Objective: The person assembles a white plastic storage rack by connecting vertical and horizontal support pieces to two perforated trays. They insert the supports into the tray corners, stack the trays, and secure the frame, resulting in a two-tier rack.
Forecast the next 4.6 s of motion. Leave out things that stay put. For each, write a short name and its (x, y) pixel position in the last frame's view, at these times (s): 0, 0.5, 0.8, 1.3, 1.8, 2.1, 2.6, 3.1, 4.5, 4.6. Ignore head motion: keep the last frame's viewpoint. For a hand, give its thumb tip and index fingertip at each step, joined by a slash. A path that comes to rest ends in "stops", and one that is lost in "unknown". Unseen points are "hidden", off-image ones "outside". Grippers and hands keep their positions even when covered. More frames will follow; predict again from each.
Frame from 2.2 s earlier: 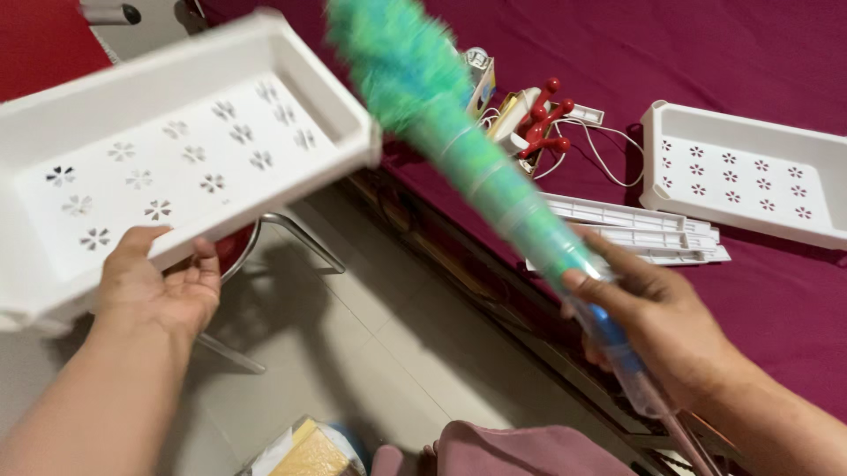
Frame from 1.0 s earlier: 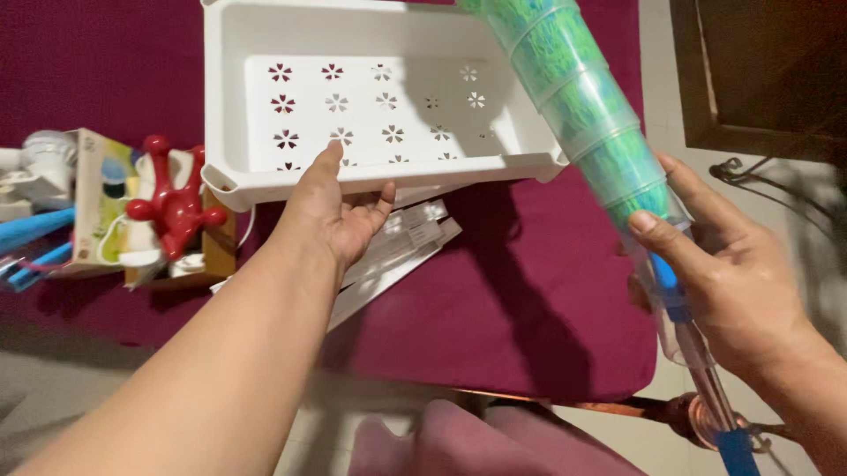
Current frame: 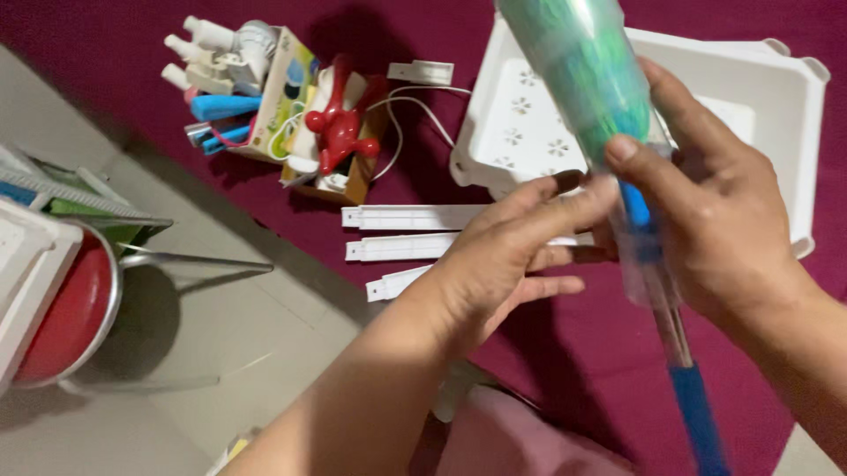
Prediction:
green duster with blue handle: (602, 99) outside outside outside (241, 18) (246, 23) (226, 1) stops
white perforated tray: (648, 139) (648, 139) (648, 139) (648, 139) (648, 139) (648, 139) (648, 139) (648, 139) (581, 157) (570, 120)
white plastic support bar: (410, 246) (410, 246) (410, 246) (410, 246) (410, 246) (410, 246) (410, 246) (413, 202) (596, 290) (588, 279)
left hand: (584, 193)/(557, 191) (358, 163)/(375, 141) (189, 91)/(187, 59) (147, 60)/(140, 28) (165, 109)/(173, 82) (196, 133)/(207, 116) (140, 66)/(132, 29) (375, 214)/(378, 190) (457, 171)/(459, 177) (445, 143)/(450, 148)
right hand: (614, 151)/(641, 65) (333, 20)/outside (242, 43)/(272, 0) (197, 65)/(210, 53) (281, 71)/(301, 60) (386, 99)/(405, 91) (442, 177)/(443, 177) (492, 273)/(490, 225) (682, 276)/(661, 287) (679, 270)/(654, 281)

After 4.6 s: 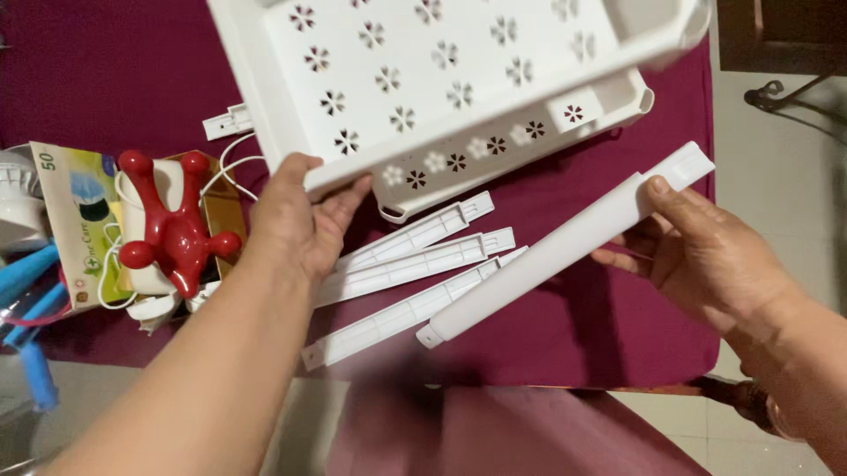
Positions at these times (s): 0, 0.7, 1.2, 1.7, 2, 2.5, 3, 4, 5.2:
white perforated tray: (443, 59) (156, 7) outside stops
white perforated tray: (510, 148) (510, 148) (436, 87) (430, 87) (429, 77) (417, 55) (423, 57) (423, 96) (399, 45)
white plastic support bar: (562, 246) (475, 257) (486, 160) (566, 123) (596, 127) (555, 100) (594, 55) (560, 132) outside
left hand: (314, 156)/(326, 156) (152, 46)/(195, 72) (375, 169)/(363, 176) (389, 206)/(362, 204) (391, 188)/(358, 184) (375, 180)/(333, 165) (378, 199)/(337, 153) (356, 93)/outside outside
right hand: (648, 177)/(624, 199) (583, 167)/(563, 186) (582, 15)/(561, 50) outside outside outside outside outside outside

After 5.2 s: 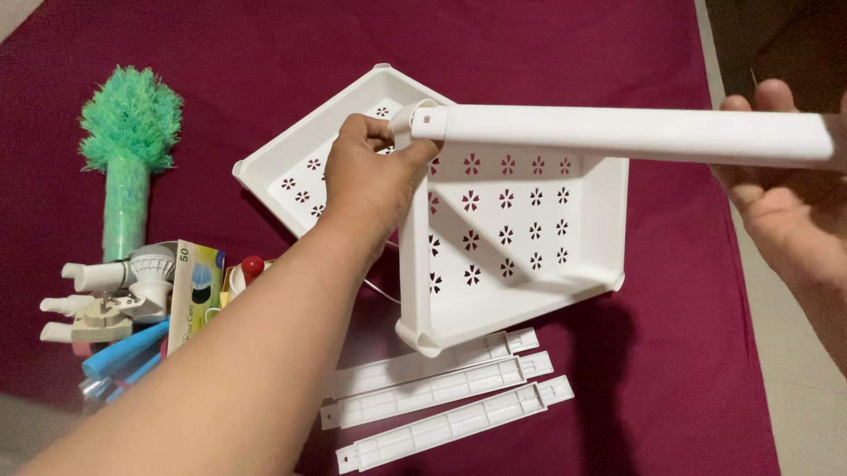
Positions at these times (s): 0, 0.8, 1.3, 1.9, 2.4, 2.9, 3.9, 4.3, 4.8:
white perforated tray: (510, 225) (506, 228) (507, 235) (509, 211) (494, 214) (479, 207) (487, 221) (494, 226) (494, 237)
white plastic support bar: (642, 135) (636, 78) (647, 76) (673, 83) (637, 296) (615, 275) (610, 270) (610, 198) (419, 56)
left hand: (436, 143)/(400, 139) (442, 139)/(396, 133) (455, 147)/(400, 141) (440, 149)/(411, 110) (481, 138)/(445, 95) (466, 134)/(429, 90) (428, 173)/(405, 113) (398, 188)/(371, 151) (372, 169)/(371, 171)
right hand: (834, 145)/(807, 128) (817, 82)/(805, 69) (846, 3)/(804, 3) (678, 92)/(653, 115) (517, 167)/(507, 208) (492, 133)/(477, 176) (452, 183)/(457, 196) (485, 158)/(467, 183) (504, 62)/(469, 105)

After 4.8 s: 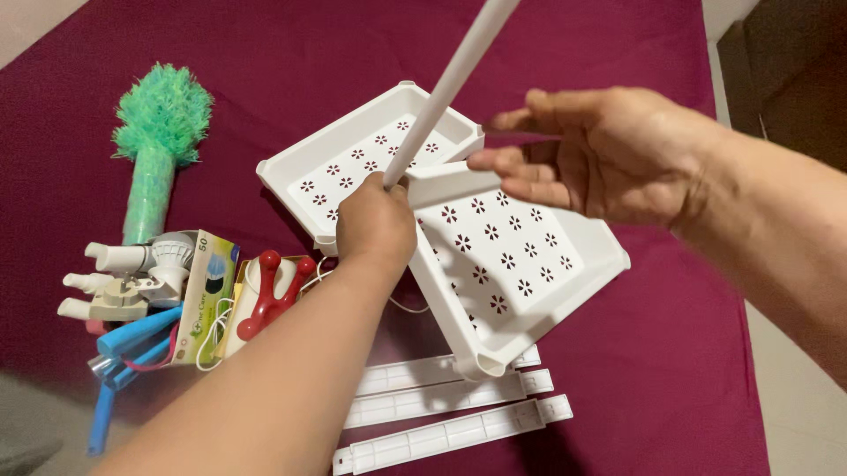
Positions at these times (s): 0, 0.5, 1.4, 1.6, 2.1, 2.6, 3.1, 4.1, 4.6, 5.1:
white perforated tray: (510, 258) (563, 239) (612, 250) (599, 254) (534, 282) (500, 301) (535, 325) stops
white plastic support bar: (450, 82) (393, 117) (450, 173) (463, 181) hidden hidden hidden hidden hidden (458, 246)
white plastic support bar: (453, 434) (453, 434) (453, 434) (453, 434) (453, 434) (453, 434) (443, 436) (486, 416) (479, 325) (587, 234)
left hand: (398, 186)/(394, 188) (404, 197)/(406, 209) (414, 192)/(411, 199) (416, 217)/(413, 228) (377, 353)/(372, 345) (347, 426)/(346, 419) (314, 462)/(313, 452) (337, 433)/(351, 430) (351, 326)/(373, 328) (368, 257)/(425, 260)
right hand: (538, 93)/(500, 131) (592, 282)/(589, 314) (605, 292)/(588, 304) (604, 293)/(587, 300) (603, 310)/(586, 316) (597, 317)/(586, 334) (564, 400)/(572, 393) (636, 392)/(630, 404) (562, 392)/(571, 308) (564, 253)/(566, 245)

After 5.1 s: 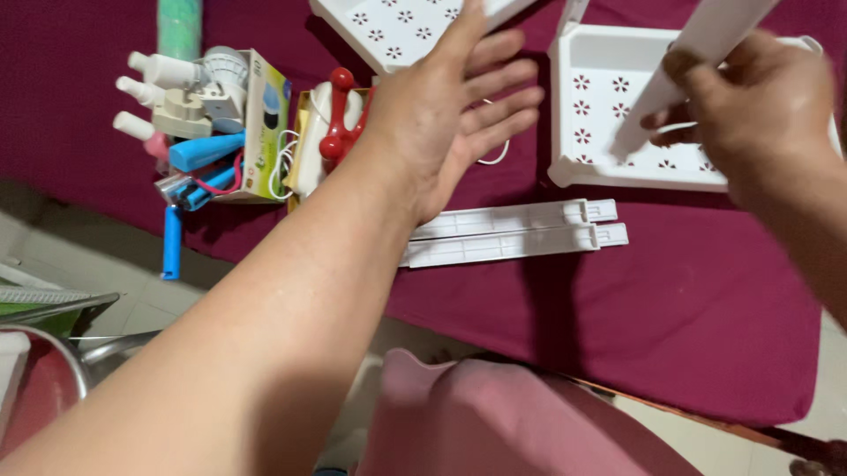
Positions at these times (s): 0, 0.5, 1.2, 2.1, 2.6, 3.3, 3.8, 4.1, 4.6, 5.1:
white plastic support bar: (695, 56) (697, 73) (661, 88) (592, 104) (572, 113) (538, 158) stops
white plastic support bar: (503, 246) (503, 246) (503, 246) (503, 246) (503, 246) (503, 246) (503, 246) (481, 265) (485, 270) (527, 350)
left hand: (470, 7)/(514, 51) (513, 114)/(515, 110) (513, 179)/(511, 160) (524, 190)/(525, 165) (520, 207)/(503, 165) (442, 234)/(430, 210) (369, 268)/(362, 243) (368, 281)/(364, 255) (377, 284)/(378, 265) (440, 309)/(402, 251)
right hand: (679, 57)/(674, 59) (778, 33)/(735, 50) (697, 57)/(680, 72) (585, 114)/(580, 112) (535, 157)/(531, 159) (571, 187)/(579, 159) (524, 253)/(525, 220) (535, 293)/(534, 250) (569, 303)/(575, 281) (611, 350)/(614, 332)

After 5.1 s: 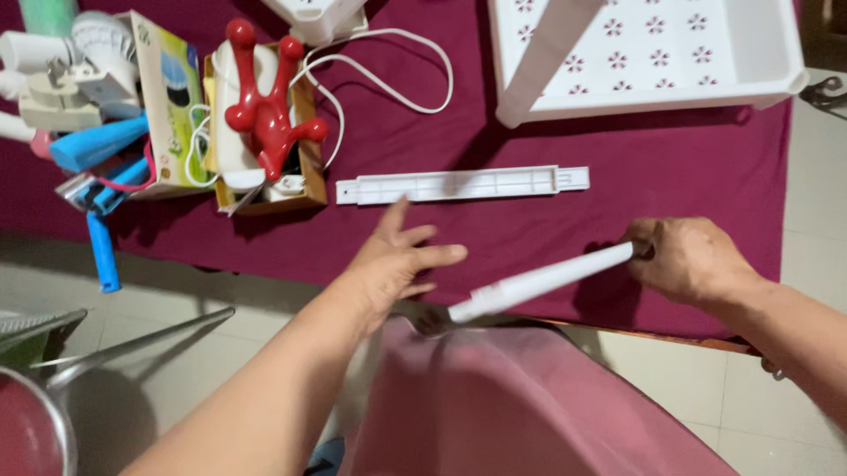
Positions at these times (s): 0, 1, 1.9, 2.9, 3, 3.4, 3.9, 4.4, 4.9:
white plastic support bar: (549, 278) outside outside outside stops
white plastic support bar: (463, 185) (463, 185) (463, 185) (535, 204) (503, 202) (596, 229) outside outside outside
left hand: (463, 249)/(407, 196) (801, 129)/(737, 128) (694, 163)/(669, 114) (497, 242)/(482, 190) (459, 260)/(457, 188) (529, 236)/(522, 227) (815, 206)/(795, 182) (629, 172)/(606, 122) (605, 192)/(590, 151)
right hand: (634, 265)/(633, 247) outside outside outside outside (773, 275)/(761, 258) outside outside outside

